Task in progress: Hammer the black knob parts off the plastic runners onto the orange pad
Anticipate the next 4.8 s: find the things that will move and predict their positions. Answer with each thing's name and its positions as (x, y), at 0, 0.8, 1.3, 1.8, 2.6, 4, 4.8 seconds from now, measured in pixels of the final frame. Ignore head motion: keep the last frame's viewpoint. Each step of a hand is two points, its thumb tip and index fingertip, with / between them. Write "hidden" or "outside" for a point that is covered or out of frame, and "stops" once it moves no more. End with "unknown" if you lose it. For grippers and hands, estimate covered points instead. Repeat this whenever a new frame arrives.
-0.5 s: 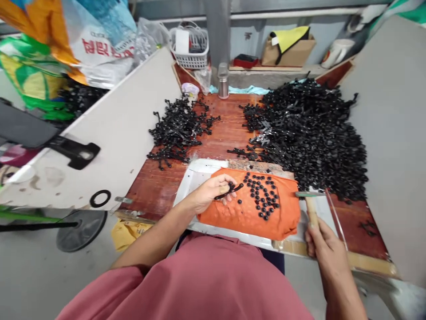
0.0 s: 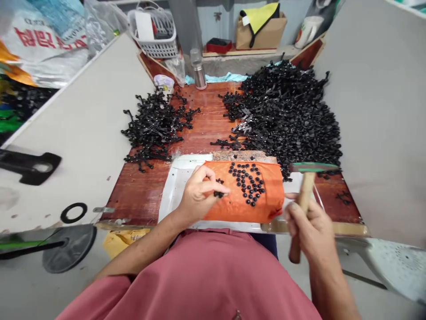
hammer with green head and wooden handle: (306, 192) (266, 175) (257, 190) (235, 200) (275, 190) (240, 198) hidden
black plastic runner with knobs: (219, 189) (242, 201) (226, 216) (223, 212) (219, 197) (220, 203) (221, 179)
left hand: (224, 189)/(229, 193) (226, 211)/(242, 208) (215, 195)/(218, 202) (224, 217)/(222, 216) (217, 192)/(212, 204) (220, 195)/(218, 208) (221, 181)/(223, 183)
right hand: (287, 201)/(283, 195) (249, 188)/(254, 193) (240, 202)/(241, 201) (242, 212)/(239, 215) (271, 205)/(268, 201) (256, 217)/(247, 196) unknown

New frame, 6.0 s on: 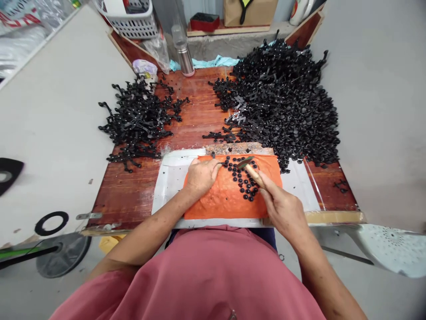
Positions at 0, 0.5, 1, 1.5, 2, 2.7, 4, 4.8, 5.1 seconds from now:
hammer with green head and wooden handle: (254, 175) (246, 167) (245, 162) (238, 169) (287, 172) (288, 178) (248, 154) (254, 156) (237, 161)
black plastic runner with knobs: (222, 164) (221, 165) (216, 162) (219, 180) (217, 162) (221, 163) hidden (233, 172) (224, 185)
left hand: (219, 165)/(218, 168) (220, 166)/(219, 168) (220, 155)/(218, 156) (215, 180)/(217, 164) (218, 156)/(218, 157) (224, 159)/(223, 160) unknown
right hand: (264, 191)/(260, 172) (250, 184)/(246, 165) (240, 180)/(238, 174) (231, 186)/(229, 185) (281, 185)/(282, 174) (285, 190)/(286, 180) (254, 172)/(250, 153) (240, 173)/(241, 171) (233, 179)/(229, 173)

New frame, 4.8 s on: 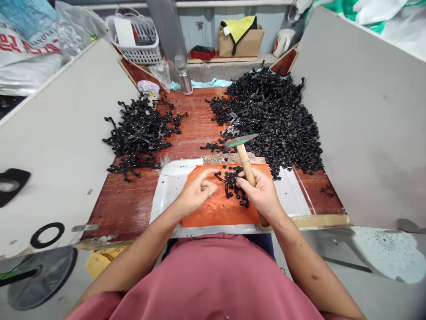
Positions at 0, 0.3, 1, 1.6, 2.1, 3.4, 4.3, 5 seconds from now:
hammer with green head and wooden handle: (246, 164) (231, 169) (274, 181) stops
black plastic runner with knobs: (228, 179) (220, 191) (215, 175) (213, 175) (212, 175) (218, 183) stops
left hand: (220, 186)/(219, 175) (222, 186)/(221, 190) (219, 166)/(214, 173) (219, 166)/(217, 174) (219, 166)/(217, 174) (219, 173)/(219, 172) (225, 174)/(221, 172) (224, 176)/(221, 173)
right hand: (235, 179)/(236, 178) (228, 185)/(225, 180) (272, 191)/(270, 184) stops

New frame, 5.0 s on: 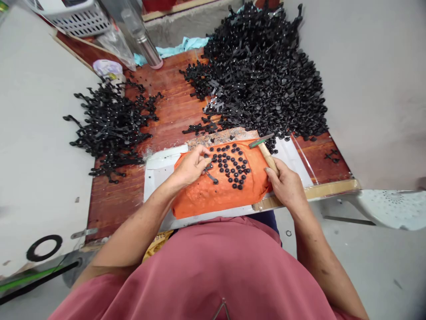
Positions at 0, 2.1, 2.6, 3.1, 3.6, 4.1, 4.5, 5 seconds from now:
hammer with green head and wooden handle: (268, 156) hidden hidden (278, 150) (248, 154) (242, 165) (225, 167) (267, 162)
black plastic runner with knobs: (197, 129) (203, 127) (194, 119) (225, 161) (222, 168) (223, 163) (213, 167) (207, 154)
left hand: (212, 160)/(209, 157) (184, 128)/(188, 127) (192, 125)/(193, 128) (208, 162)/(225, 156) (213, 176)/(214, 162) (220, 167)/(219, 157) (214, 160)/(211, 162) (209, 144)/(205, 149)

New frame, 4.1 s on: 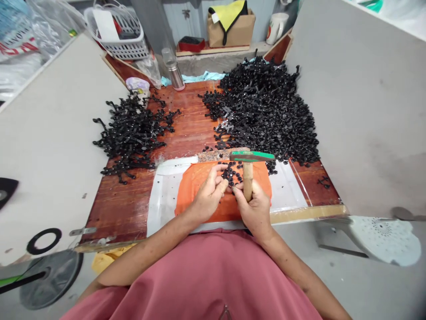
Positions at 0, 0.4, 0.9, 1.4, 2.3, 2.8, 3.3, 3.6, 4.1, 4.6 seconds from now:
hammer with green head and wooden handle: (248, 180) (233, 180) (267, 180) (266, 179) (233, 158) (231, 160) (232, 165) (266, 176) (267, 181) (251, 175)
black plastic runner with knobs: (229, 176) (221, 179) (215, 167) (215, 168) (215, 166) (226, 187) (218, 178) (212, 170) (215, 171) (216, 171)
left hand: (229, 179)/(228, 170) (224, 172)/(220, 174) (219, 158)/(214, 162) (214, 161)/(215, 163) (214, 161)/(215, 159) (227, 179)/(229, 170) (222, 174)/(219, 175) (217, 164)/(212, 167) (220, 167)/(217, 168) (219, 166)/(216, 166)
right hand: (235, 187)/(235, 189) (228, 192)/(229, 194) (265, 191)/(263, 187) (264, 191)/(263, 186) (240, 174)/(235, 158) (228, 172)/(228, 170) (227, 178)/(227, 171) (264, 187)/(259, 184) (267, 192)/(263, 184) (258, 191)/(255, 173)

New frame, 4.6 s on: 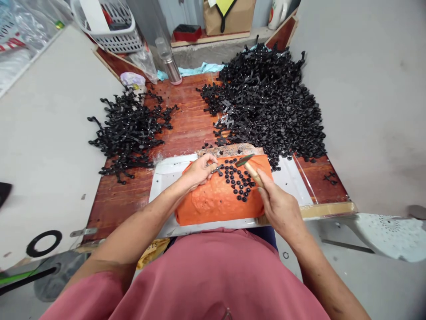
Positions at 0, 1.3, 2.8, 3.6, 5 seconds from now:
hammer with green head and wooden handle: (254, 173) (235, 166) (251, 188) (213, 183) (236, 194)
black plastic runner with knobs: (216, 169) (217, 167) (217, 190) (209, 199) (218, 191)
left hand: (219, 164)/(217, 164) (217, 163)/(216, 165) (222, 185)/(215, 185) (214, 199)/(207, 196) (221, 186)/(217, 188)
right hand: (261, 189)/(257, 170) (245, 180)/(239, 162) (259, 205)/(253, 186) (219, 199)/(222, 205) (252, 211)/(241, 190)

